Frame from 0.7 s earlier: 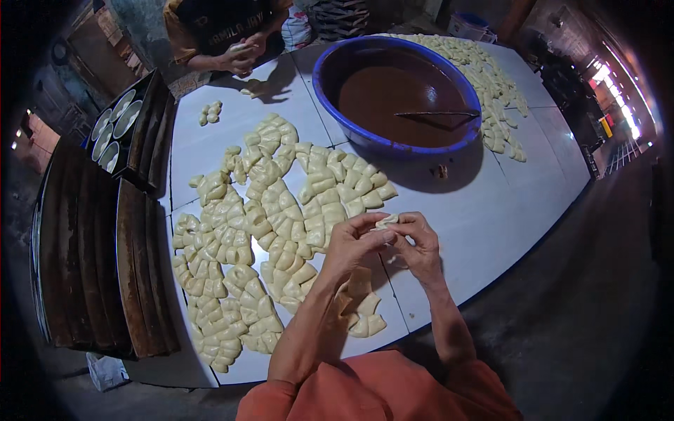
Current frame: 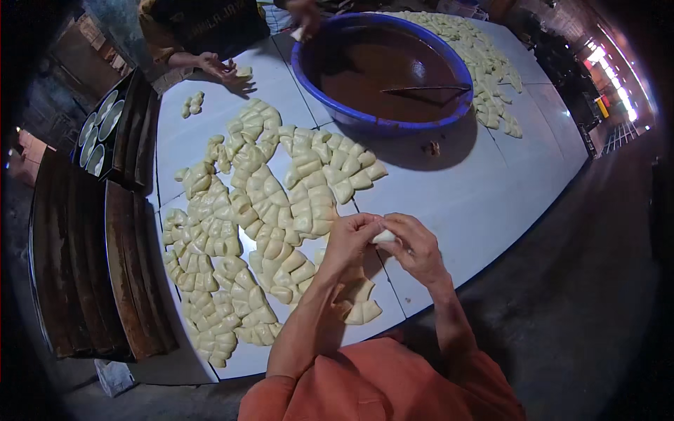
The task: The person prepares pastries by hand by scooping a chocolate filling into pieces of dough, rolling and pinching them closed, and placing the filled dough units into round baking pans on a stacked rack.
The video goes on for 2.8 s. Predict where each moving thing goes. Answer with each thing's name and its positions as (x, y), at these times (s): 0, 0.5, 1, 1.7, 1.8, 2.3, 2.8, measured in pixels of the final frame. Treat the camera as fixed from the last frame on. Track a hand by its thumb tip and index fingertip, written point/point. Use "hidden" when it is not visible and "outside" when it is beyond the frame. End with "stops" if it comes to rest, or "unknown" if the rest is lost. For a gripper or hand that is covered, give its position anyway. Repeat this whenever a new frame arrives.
small filled dough piece: (384, 237) (395, 234) (397, 238) (403, 245) hidden hidden hidden
soft pale dough piece: hidden hidden hidden (413, 213) (393, 223) (384, 213) (384, 194)
left hand: (383, 221)/(384, 223) (396, 244)/(382, 205) (371, 247)/(354, 213) (362, 239)/(349, 222) (381, 233)/(373, 223) (377, 221)/(362, 177) (409, 209)/(380, 166)
right hand: (389, 232)/(391, 220) (402, 228)/(401, 223) (382, 230)/(386, 216) (427, 211)/(420, 202) (402, 220)/(399, 210) (383, 217)/(387, 202) (402, 171)/(396, 160)

